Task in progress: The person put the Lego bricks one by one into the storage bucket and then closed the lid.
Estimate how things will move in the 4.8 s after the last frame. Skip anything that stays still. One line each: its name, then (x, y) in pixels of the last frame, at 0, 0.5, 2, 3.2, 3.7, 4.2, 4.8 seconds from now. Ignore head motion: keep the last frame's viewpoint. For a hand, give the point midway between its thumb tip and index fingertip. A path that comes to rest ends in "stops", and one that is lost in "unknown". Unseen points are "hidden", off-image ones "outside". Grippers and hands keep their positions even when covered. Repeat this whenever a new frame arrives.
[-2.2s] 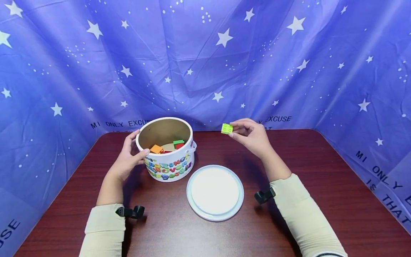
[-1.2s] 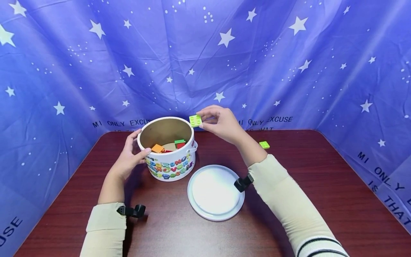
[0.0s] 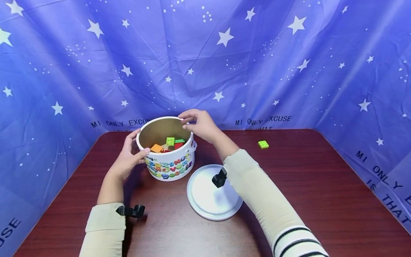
right hand: (184, 122) (199, 122) (239, 130) (262, 140) (264, 144) (264, 144) (260, 140)

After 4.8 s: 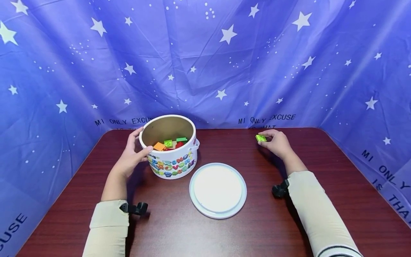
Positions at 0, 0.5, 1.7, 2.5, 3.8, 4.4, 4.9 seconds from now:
lime green Lego brick: (261, 138) (256, 135) (229, 134) (201, 136) hidden hidden hidden
right hand: (263, 139) (258, 136) (231, 136) (202, 137) (182, 125) (194, 128) (214, 135)

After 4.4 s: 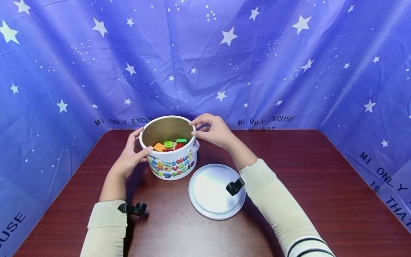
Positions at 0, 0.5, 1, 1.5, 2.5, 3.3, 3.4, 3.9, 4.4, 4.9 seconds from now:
round white bucket lid: (217, 191) (217, 191) (217, 191) (217, 191) (217, 191) (219, 189) (220, 189) (221, 183) (220, 180) (216, 173)
left hand: (148, 139) (148, 141) (149, 158) (164, 180) (191, 186) (195, 186) (195, 185) (194, 178) (190, 175) (186, 173)
right hand: (194, 129) (214, 136) (228, 143) (239, 156) (244, 180) (245, 180) (246, 179) (249, 171) (250, 166) (248, 160)

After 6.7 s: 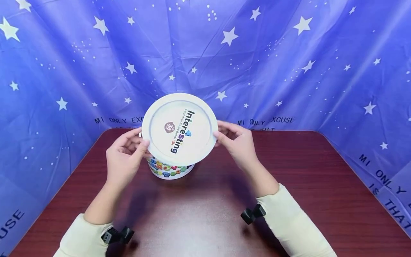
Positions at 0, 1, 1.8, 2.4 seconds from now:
round white bucket lid: (180, 129) (168, 130) (168, 133) (168, 134)
right hand: (215, 128) (194, 131) (189, 132) (188, 134)

